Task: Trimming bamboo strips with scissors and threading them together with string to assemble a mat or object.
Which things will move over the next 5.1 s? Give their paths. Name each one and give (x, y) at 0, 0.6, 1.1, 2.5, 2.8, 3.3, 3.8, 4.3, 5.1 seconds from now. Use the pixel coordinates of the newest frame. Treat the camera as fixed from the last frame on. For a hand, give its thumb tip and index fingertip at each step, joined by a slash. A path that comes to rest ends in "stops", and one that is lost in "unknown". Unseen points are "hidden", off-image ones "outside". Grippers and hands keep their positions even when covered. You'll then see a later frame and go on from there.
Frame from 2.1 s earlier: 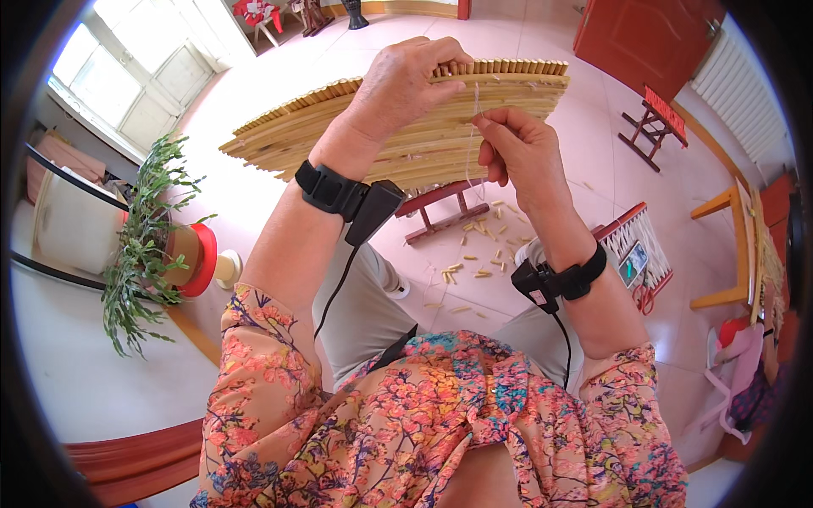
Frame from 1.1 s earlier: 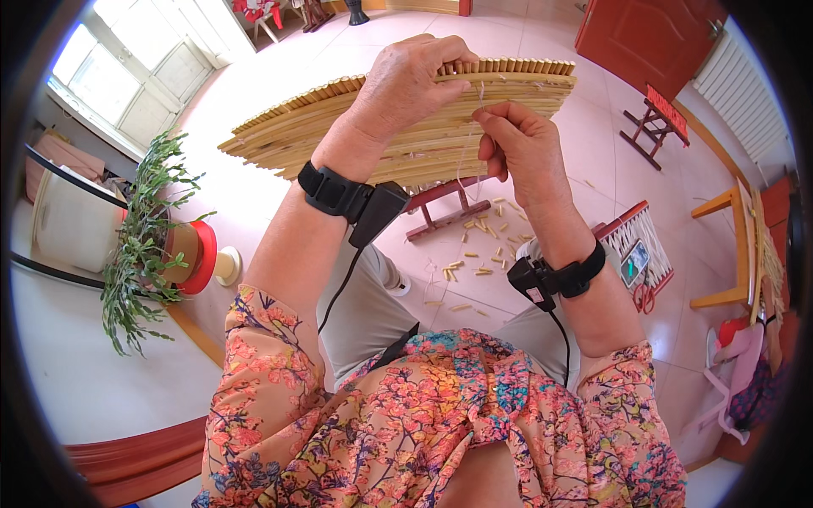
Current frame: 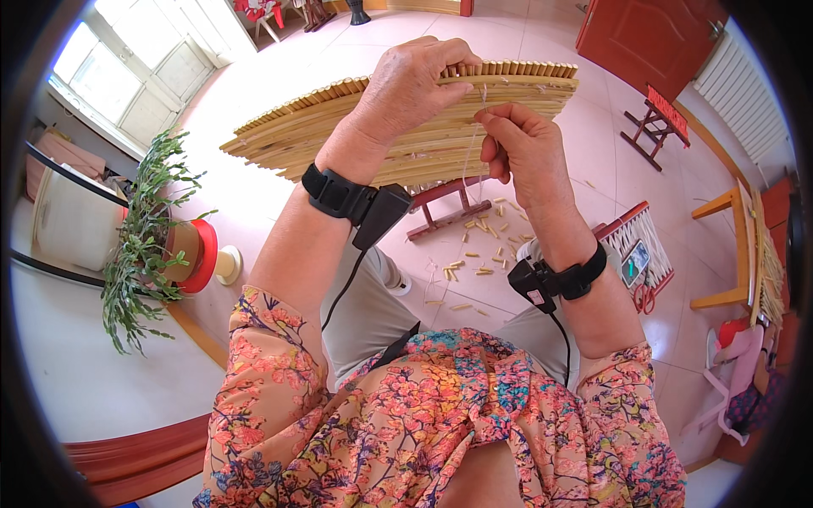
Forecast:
bamboo strip mat: (419, 135) (424, 143) (422, 145) (417, 139) (416, 139) (420, 151) (431, 196) (431, 213) (449, 193)
white string with needle: (480, 125) (482, 131) (480, 133) (475, 135) (473, 135) (472, 140) (490, 234) (485, 265) hidden
left hand: (469, 80)/(472, 60) (468, 89)/(472, 69) (468, 94)/(473, 78) (462, 89)/(453, 64) (462, 89)/(454, 67) (467, 107)/(458, 82) (474, 216)/(473, 210) (464, 249)/(475, 236) (476, 238)/(489, 221)

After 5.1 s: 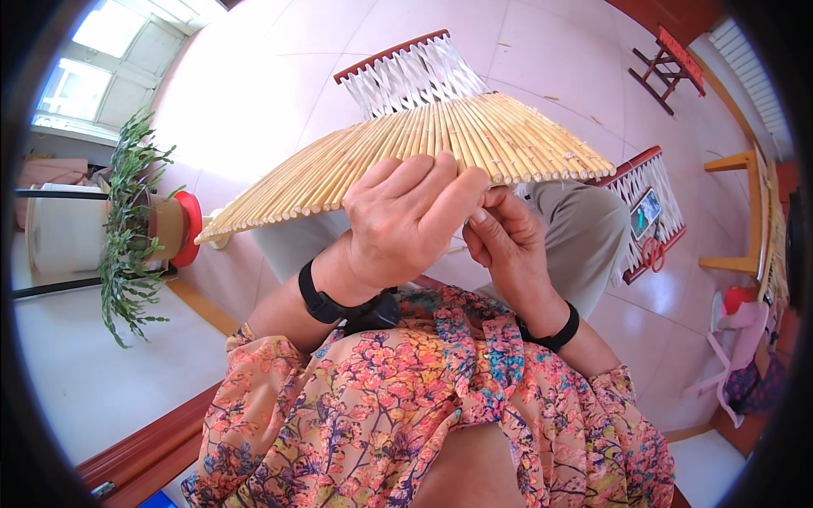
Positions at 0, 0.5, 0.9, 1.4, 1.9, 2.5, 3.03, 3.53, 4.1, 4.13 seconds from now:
bamboo strip mat: (417, 140) (414, 149) (419, 137) (411, 109) (397, 88) (395, 73) stops
white string with needle: hidden hidden hidden (474, 121) (479, 99) (472, 60) (468, 44) stops
left hand: (455, 192)/(469, 173) (467, 198)/(477, 178) (459, 159)/(465, 145) (460, 79)/(461, 52) (460, 42)/(459, 13) (445, 11)/outside (447, 11)/outside (451, 12)/outside stops
right hand: (477, 208)/(466, 203) (476, 208)/(472, 196) (479, 189)/(480, 173) (479, 110)/(479, 93) (482, 71)/(472, 64) (482, 59)/(480, 70) (472, 46)/(465, 50) stops

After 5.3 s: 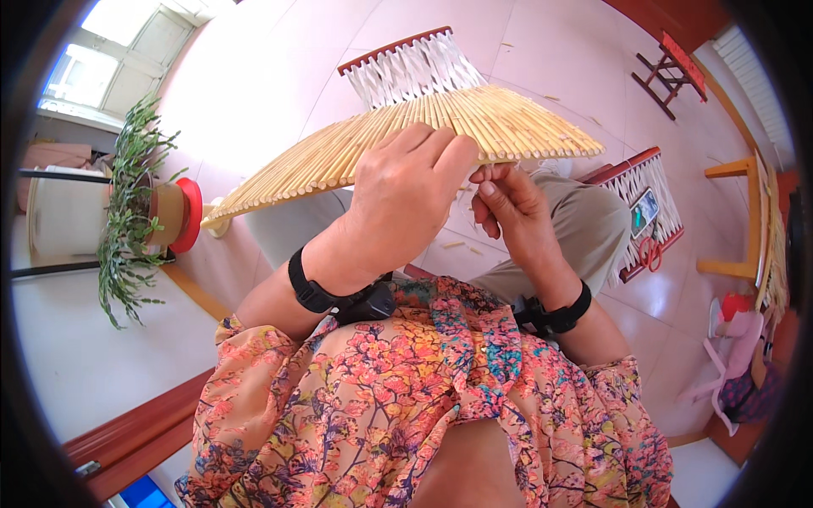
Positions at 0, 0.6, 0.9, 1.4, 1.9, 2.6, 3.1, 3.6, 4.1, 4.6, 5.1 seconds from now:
bamboo strip mat: (413, 123) (415, 136) (416, 139) (416, 144) (413, 144) (403, 153) (408, 150) stops
left hand: (458, 167)/(464, 149) (461, 196)/(463, 170) (454, 207)/(482, 179) (460, 209)/(488, 185) (467, 213)/(495, 183) (471, 223)/(495, 198) (486, 216)/(508, 193) (494, 216)/(512, 195) (493, 213)/(508, 194) (501, 218)/(509, 204) (504, 220)/(512, 207)
right hand: (483, 182)/(474, 180) (475, 199)/(468, 194) (473, 206)/(474, 203) (478, 207)/(476, 201) (494, 193)/(482, 197) (509, 182)/(482, 195) (518, 174)/(506, 193) (524, 174)/(514, 192) (521, 177)/(504, 185) (524, 179)/(512, 183) (532, 182)/(518, 180)

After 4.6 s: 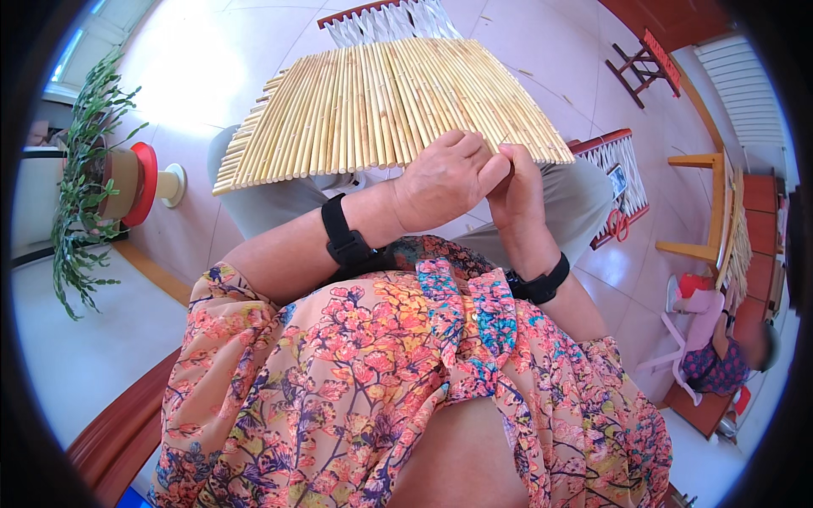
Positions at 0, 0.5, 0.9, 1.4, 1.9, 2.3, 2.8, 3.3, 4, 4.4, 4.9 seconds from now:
bamboo strip mat: (391, 102) (393, 102) (393, 103) (402, 104) (359, 105) (332, 122) (318, 129) (312, 129) (320, 131) stops
white string with needle: hidden hidden hidden hidden hidden (380, 191) (380, 191) (359, 193) (328, 197) stops
left hand: (482, 176)/(494, 161) (485, 179)/(495, 165) (487, 180)/(497, 167) (488, 181)/(496, 171) (400, 171)/(412, 158) (360, 182)/(364, 173) (321, 198)/(311, 195) (335, 198)/(347, 219) (328, 195)/(348, 201) (332, 189)/(349, 180) (338, 194)/(347, 171)
right hand: (506, 140)/(493, 143) (513, 144)/(497, 141) (513, 144)/(497, 142) (516, 150)/(506, 142) (555, 139)/(553, 128) (408, 172)/(404, 160) (362, 183)/(362, 179) (343, 190)/(345, 182) (338, 187)/(342, 181) (340, 180)/(343, 178) (344, 185)/(346, 181)

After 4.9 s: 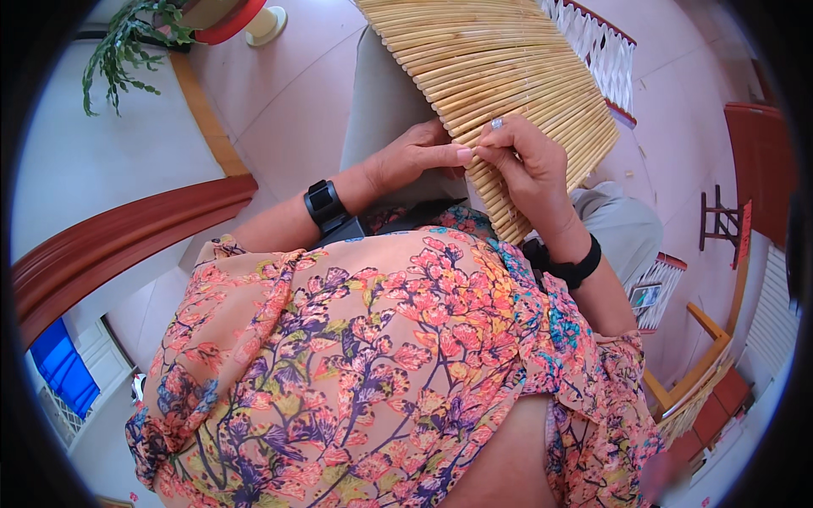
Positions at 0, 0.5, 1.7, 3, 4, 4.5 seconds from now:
white string with needle: (475, 149) (491, 145) (611, 178) (554, 163) (501, 150) (501, 155)
left hand: (469, 148)/(480, 131) (476, 157)/(486, 136) (453, 123)/(467, 138) (457, 134)/(466, 142) (470, 140)/(473, 157) (469, 141)/(477, 151)
right hand: (484, 147)/(490, 145) (518, 123)/(526, 123) unknown

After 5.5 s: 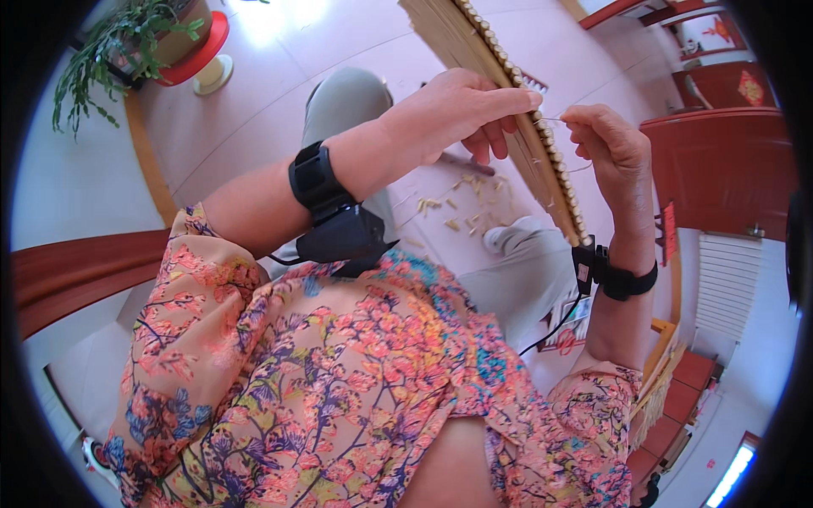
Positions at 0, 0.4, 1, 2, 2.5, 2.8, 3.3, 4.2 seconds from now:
bamboo strip mat: (508, 95) (538, 99) (548, 82) (554, 130) (551, 136) (551, 137) (549, 145) (547, 144)
left hand: (538, 98)/(516, 127) (554, 85)/(544, 72) (583, 45)/(604, 54) (611, 97)/(623, 112) (609, 95)/(627, 116) (611, 102)/(631, 120) (608, 116)/(625, 130) (621, 100)/(632, 103)
right hand: (578, 124)/(568, 114) (624, 98)/(615, 94) (635, 96)/(631, 91) (641, 144)/(634, 128) (639, 138)/(633, 124) (640, 140)/(636, 130) (638, 150)/(632, 137) (634, 146)/(625, 134)

